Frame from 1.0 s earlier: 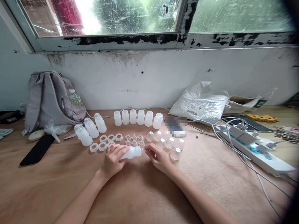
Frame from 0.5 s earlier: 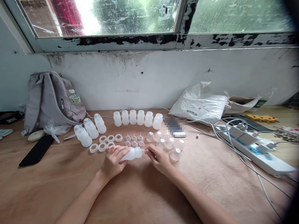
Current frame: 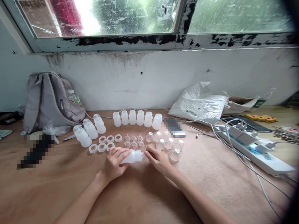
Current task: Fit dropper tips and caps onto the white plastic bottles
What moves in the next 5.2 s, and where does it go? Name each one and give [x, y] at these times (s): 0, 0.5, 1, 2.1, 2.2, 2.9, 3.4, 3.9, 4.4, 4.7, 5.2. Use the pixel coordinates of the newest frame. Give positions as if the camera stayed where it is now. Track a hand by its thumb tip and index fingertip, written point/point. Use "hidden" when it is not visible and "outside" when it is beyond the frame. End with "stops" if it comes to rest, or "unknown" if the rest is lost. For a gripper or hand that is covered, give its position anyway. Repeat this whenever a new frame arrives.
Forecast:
white plastic bottle with teat: [132, 157] [132, 161] [132, 161] [128, 156] [129, 156] [134, 162] [137, 153] [133, 155] [121, 134] [110, 120] [108, 122]
clear plastic dome cap: [160, 144] [160, 144] [160, 144] [153, 143] [149, 145] [145, 157] [143, 146] [132, 145] [119, 123] [108, 112] [106, 115]
left hand: [126, 159]/[132, 151] [130, 165]/[134, 152] [132, 167]/[135, 152] [130, 161]/[129, 147] [131, 162]/[130, 148] [133, 169]/[134, 154] [135, 161]/[133, 146] [133, 158]/[126, 141] [122, 122]/[119, 120] [111, 110]/[108, 110] [107, 113]/[105, 113]
right hand: [144, 151]/[150, 158] [143, 154]/[141, 154] [141, 163]/[138, 152] [159, 141]/[159, 141] [155, 144]/[156, 143] [148, 151]/[151, 156] [143, 155]/[142, 141] [145, 150]/[144, 143] [145, 150]/[143, 145] stops

